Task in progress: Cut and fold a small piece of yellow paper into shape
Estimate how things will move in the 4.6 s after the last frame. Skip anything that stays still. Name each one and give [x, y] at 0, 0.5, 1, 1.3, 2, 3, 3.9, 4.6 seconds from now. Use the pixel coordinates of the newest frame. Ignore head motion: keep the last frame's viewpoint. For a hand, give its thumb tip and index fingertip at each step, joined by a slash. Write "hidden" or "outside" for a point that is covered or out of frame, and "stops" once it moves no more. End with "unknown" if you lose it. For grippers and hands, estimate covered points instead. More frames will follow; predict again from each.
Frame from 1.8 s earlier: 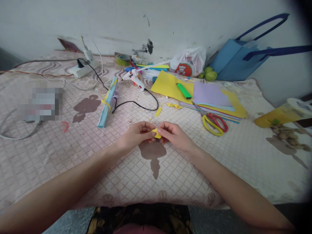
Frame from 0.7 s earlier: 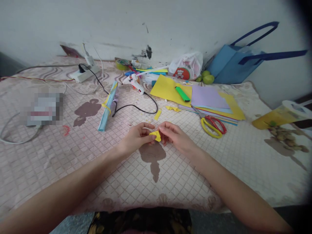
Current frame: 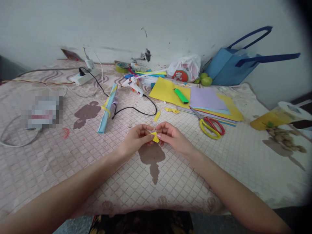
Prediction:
small folded yellow paper: [155, 137] [152, 132] [155, 136] [156, 138] [156, 139] [155, 143] [153, 134] [153, 134]
left hand: [156, 136]/[154, 130] [154, 135]/[152, 135] [150, 136]/[155, 137] [152, 138]/[156, 139] [152, 139]/[157, 140] [158, 139]/[155, 137] [158, 137]/[154, 133] [155, 134]/[152, 131]
right hand: [156, 134]/[157, 131] [157, 135]/[157, 130] [160, 132]/[158, 131] [159, 137]/[157, 133] [159, 135]/[157, 136] [158, 139]/[155, 134] [159, 136]/[156, 132] [155, 139]/[150, 133]

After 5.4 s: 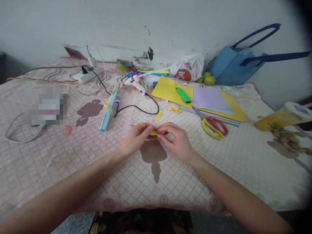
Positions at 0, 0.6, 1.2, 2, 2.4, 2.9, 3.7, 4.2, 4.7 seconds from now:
left hand: [155, 126]/[158, 131] [157, 129]/[158, 134] [159, 135]/[160, 133] [159, 139]/[160, 134] [159, 139]/[160, 134] [159, 141]/[161, 134] [156, 139]/[161, 135] [157, 134]/[158, 132] [158, 135]/[157, 130]

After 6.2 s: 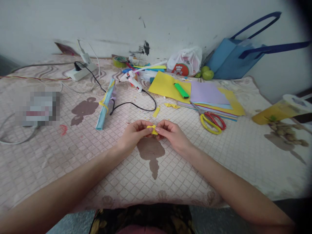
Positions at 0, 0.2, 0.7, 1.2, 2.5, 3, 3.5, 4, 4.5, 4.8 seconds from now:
right hand: [155, 129]/[157, 130] [156, 127]/[157, 130] [155, 129]/[158, 130] [154, 129]/[156, 130] [155, 129]/[155, 128] [155, 130]/[156, 131] [159, 122]/[156, 129] [156, 127]/[158, 130] stops

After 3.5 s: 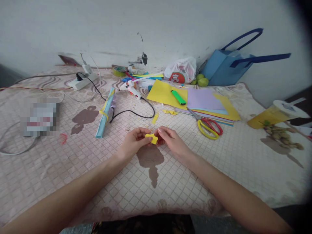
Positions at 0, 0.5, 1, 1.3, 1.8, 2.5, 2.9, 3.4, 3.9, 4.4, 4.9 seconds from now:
left hand: [153, 138]/[151, 134] [152, 133]/[151, 134] [151, 134]/[150, 133] [150, 133]/[151, 132] [151, 131]/[152, 133] [153, 138]/[152, 133] [156, 141]/[153, 133] [153, 139]/[152, 136] [151, 137]/[151, 136] [155, 141]/[154, 133] [153, 135]/[151, 134]
right hand: [158, 129]/[155, 137] [155, 134]/[157, 137] [155, 137]/[156, 135] [156, 135]/[155, 132] [156, 136]/[155, 133] [154, 137]/[155, 136] [155, 137]/[155, 136] [158, 138]/[156, 138] [154, 142]/[154, 138] [156, 135]/[157, 134] [154, 138]/[156, 138]

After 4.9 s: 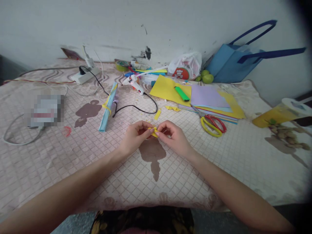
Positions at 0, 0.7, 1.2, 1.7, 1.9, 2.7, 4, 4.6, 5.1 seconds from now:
right hand: [157, 133]/[159, 133] [156, 132]/[160, 132] [156, 132]/[158, 129] [156, 132]/[157, 132] [158, 132]/[158, 132] [164, 131]/[160, 135] [158, 130]/[157, 126] [157, 134]/[155, 129] [157, 131]/[156, 128]

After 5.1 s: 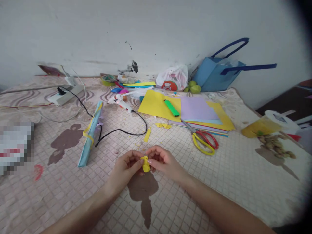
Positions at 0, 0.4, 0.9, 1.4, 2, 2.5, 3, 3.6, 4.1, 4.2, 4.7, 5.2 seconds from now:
small yellow paper cutout: [159, 125] [159, 125] [159, 125] [159, 124] [159, 122] [155, 136] [157, 133] [157, 133] [157, 122] [156, 120] [154, 127] [154, 127]
left hand: [147, 160]/[145, 159] [147, 160]/[145, 160] [144, 159]/[142, 157] [144, 158]/[142, 157] [143, 158]/[142, 157] [143, 158]/[141, 156] [142, 157]/[141, 156] [142, 158]/[141, 156] [143, 158]/[141, 158] [143, 158]/[141, 157] [144, 158]/[142, 157] [140, 157]/[140, 155]
right hand: [147, 161]/[146, 156] [147, 161]/[144, 157] [166, 129]/[161, 128] [164, 123]/[159, 122] [162, 123]/[162, 121] [159, 135]/[160, 134] [161, 134]/[161, 133] [161, 133]/[162, 133] [162, 122]/[160, 122] [162, 121]/[159, 121] [164, 131]/[160, 128] [146, 153]/[143, 154]

